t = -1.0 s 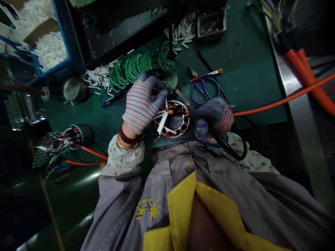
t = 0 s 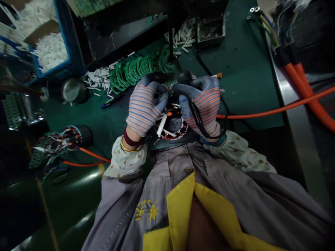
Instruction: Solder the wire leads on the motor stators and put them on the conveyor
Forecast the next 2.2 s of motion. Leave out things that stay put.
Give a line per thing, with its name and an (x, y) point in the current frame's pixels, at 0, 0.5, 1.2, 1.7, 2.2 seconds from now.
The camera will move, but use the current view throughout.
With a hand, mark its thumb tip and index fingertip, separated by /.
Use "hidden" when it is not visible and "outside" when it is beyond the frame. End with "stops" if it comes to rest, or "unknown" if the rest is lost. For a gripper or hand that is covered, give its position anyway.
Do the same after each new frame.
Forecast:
soldering iron with black handle and cord: (191, 103) (189, 101) (194, 115) (193, 97) (193, 111)
left hand: (170, 96)/(163, 95) (168, 95)/(164, 92) (168, 95)/(161, 95) (171, 93)/(162, 92) (162, 88)/(160, 87)
right hand: (172, 96)/(169, 85) (174, 95)/(169, 84) (182, 128)/(180, 117) (177, 101)/(174, 92) (187, 120)/(180, 107)

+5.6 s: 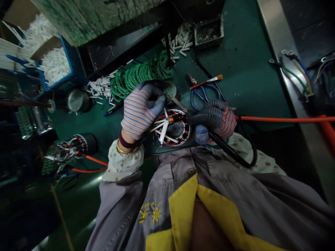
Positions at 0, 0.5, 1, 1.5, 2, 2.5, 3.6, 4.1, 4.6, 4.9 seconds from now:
soldering iron with black handle and cord: (196, 121) (195, 120) (199, 115) (208, 99) (231, 99) hidden (212, 120) (202, 120) (198, 120) (199, 120)
blue-handled scissors: (203, 92) (203, 92) (203, 92) (204, 94) (230, 88) hidden (202, 94) stops
left hand: (168, 100)/(161, 99) (167, 99)/(160, 100) (166, 100)/(163, 99) (166, 96)/(165, 98) (170, 96)/(168, 96) (171, 96)/(165, 96) (167, 96)/(166, 98) (167, 100)/(162, 98) stops
right hand: (183, 120)/(185, 123) (183, 120)/(181, 120) (185, 114)/(181, 110) (206, 95)/(204, 90) (235, 101)/(228, 97) unknown

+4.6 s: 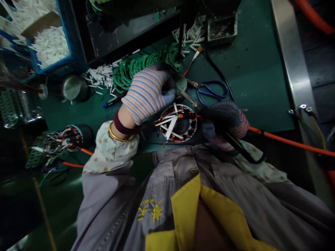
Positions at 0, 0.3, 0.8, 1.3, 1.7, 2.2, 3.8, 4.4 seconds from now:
soldering iron with black handle and cord: (206, 116) (207, 117) (207, 118) (205, 120) (208, 115) (205, 115) (248, 36) (225, 30)
black and blue marker pen: (113, 101) (113, 101) (113, 101) (113, 101) (113, 101) (113, 101) (113, 101) (121, 104)
curved green circuit board: hidden hidden hidden hidden hidden hidden (176, 85) (186, 84)
left hand: (168, 93)/(169, 90) (170, 92)/(168, 90) (167, 93)/(169, 90) (172, 93)/(169, 92) (175, 89)/(167, 93) (169, 92)/(166, 94) (170, 85)/(167, 88) (124, 101)/(119, 104)
right hand: (200, 122)/(196, 113) (200, 120)/(196, 113) (200, 121)/(194, 113) (191, 120)/(189, 113) (198, 121)/(194, 110) (197, 121)/(192, 112) (218, 33)/(203, 38) (183, 104)/(185, 99)

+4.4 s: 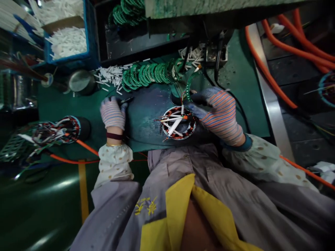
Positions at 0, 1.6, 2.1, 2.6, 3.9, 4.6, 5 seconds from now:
motor stator with orange cable: (178, 123) outside outside outside hidden hidden hidden
motor stator with orange cable: hidden (334, 102) outside hidden (175, 131) stops
left hand: (128, 99)/(121, 102) (122, 96)/(118, 95) (119, 93)/(115, 95) (113, 91)/(112, 92) (169, 90)/(179, 88) (132, 85)/(134, 76) (142, 79)/(144, 72)
right hand: (185, 104)/(186, 102) (320, 109)/outside (308, 92)/(327, 102) unknown

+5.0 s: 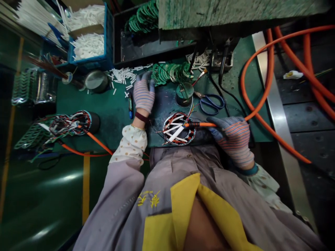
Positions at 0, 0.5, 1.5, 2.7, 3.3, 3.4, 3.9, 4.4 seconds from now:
small red-handled brush: (199, 77) (199, 77) (199, 77) (199, 77) (199, 77) (199, 77) (205, 75) (200, 88)
short white insulating sleeve: hidden hidden (162, 96) (183, 106) hidden hidden hidden hidden
left hand: (151, 81)/(153, 74) (180, 105)/(180, 108) (153, 100)/(153, 90) (192, 110)/(182, 110) (183, 121)/(184, 116) (183, 117)/(184, 112) (187, 91)/(184, 89) (183, 92)/(185, 87)
right hand: (209, 127)/(206, 121) (202, 119)/(198, 114) (178, 113)/(183, 118) (183, 119)/(183, 124) (190, 129)/(189, 114) unknown

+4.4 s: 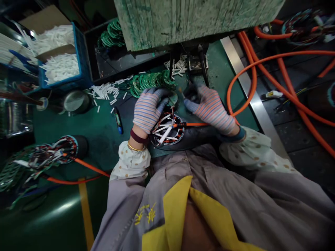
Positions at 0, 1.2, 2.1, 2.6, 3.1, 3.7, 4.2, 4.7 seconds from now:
soldering iron with black handle and cord: (203, 66) (219, 57) (187, 113) (194, 124) (193, 126) (183, 114) (187, 115) (190, 126)
left hand: (168, 99)/(169, 94) (177, 117)/(171, 116) (171, 108)/(168, 104) (169, 109)/(163, 107) (169, 110)/(163, 106) (170, 108)/(161, 107) (166, 104)/(163, 105) (169, 105)/(161, 108)
right hand: (176, 99)/(178, 98) (202, 65)/(190, 70) (178, 114)/(175, 109) (194, 135)/(186, 127) (192, 134)/(185, 126) (176, 109)/(174, 102) (179, 112)/(174, 108) (185, 130)/(181, 129)

